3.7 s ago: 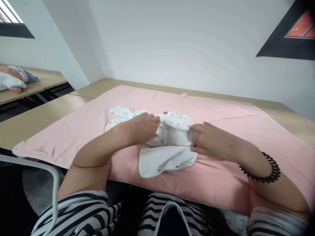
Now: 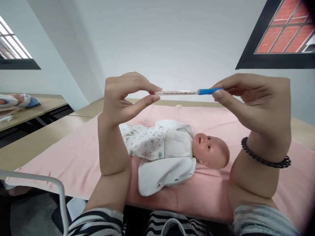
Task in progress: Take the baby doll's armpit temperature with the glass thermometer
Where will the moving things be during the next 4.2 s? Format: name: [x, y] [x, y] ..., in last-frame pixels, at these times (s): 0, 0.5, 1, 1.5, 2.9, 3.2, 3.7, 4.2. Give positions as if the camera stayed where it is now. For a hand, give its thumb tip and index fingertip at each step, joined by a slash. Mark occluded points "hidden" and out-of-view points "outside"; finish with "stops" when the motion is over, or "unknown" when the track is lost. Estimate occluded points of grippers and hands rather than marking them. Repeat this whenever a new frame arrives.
glass thermometer with blue end: [190, 92] [293, 59] [207, 108] [198, 122] hidden hidden hidden hidden
left hand: [159, 98]/[164, 95] [159, 86]/[161, 95] [167, 112]/[164, 113] [165, 123]/[166, 122] [160, 119]/[167, 121] [159, 113]/[165, 114] [153, 112]/[160, 113] [154, 113]/[160, 112]
right hand: [219, 95]/[212, 92] [271, 67]/[248, 69] [212, 104]/[214, 108] [200, 120]/[201, 119] [192, 123]/[187, 125] [192, 125]/[188, 127] [196, 126]/[188, 128] [206, 120]/[195, 119]

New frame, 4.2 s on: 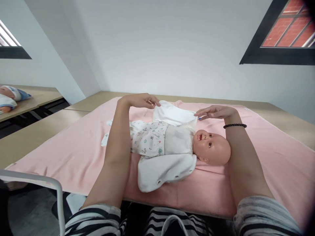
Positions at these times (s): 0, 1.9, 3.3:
left hand: [154, 108]/[160, 107] [144, 119]/[149, 118] [167, 131]/[170, 126]
right hand: [208, 117]/[196, 116] [177, 195]/[176, 184] [195, 144]/[191, 142]

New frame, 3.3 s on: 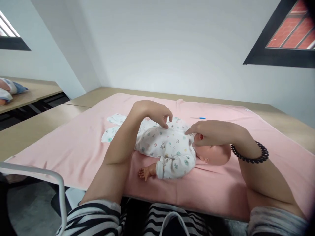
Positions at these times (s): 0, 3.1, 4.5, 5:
left hand: [168, 129]/[171, 125] [185, 136]/[184, 136] [187, 137]/[185, 136] [186, 138]/[184, 137]
right hand: [196, 143]/[192, 141] [189, 141]/[195, 145] [190, 136]/[192, 139] [189, 137]/[191, 138]

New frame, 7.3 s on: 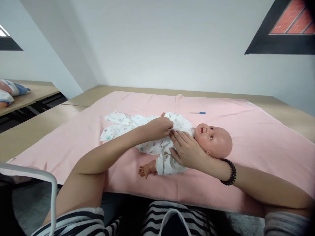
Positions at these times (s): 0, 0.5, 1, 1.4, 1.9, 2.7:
white patterned baby onesie: [161, 142] [161, 143] [161, 141] [161, 140] [162, 140] [154, 136]
left hand: [170, 130]/[169, 132] [167, 131]/[167, 134] [167, 132]/[166, 134] [167, 131]/[167, 133] [167, 131]/[168, 132] [151, 130]/[155, 131]
right hand: [170, 149]/[170, 133] [171, 149]/[171, 134] [171, 148]/[172, 133] [171, 148]/[171, 132] [171, 149]/[171, 134] [155, 152]/[154, 136]

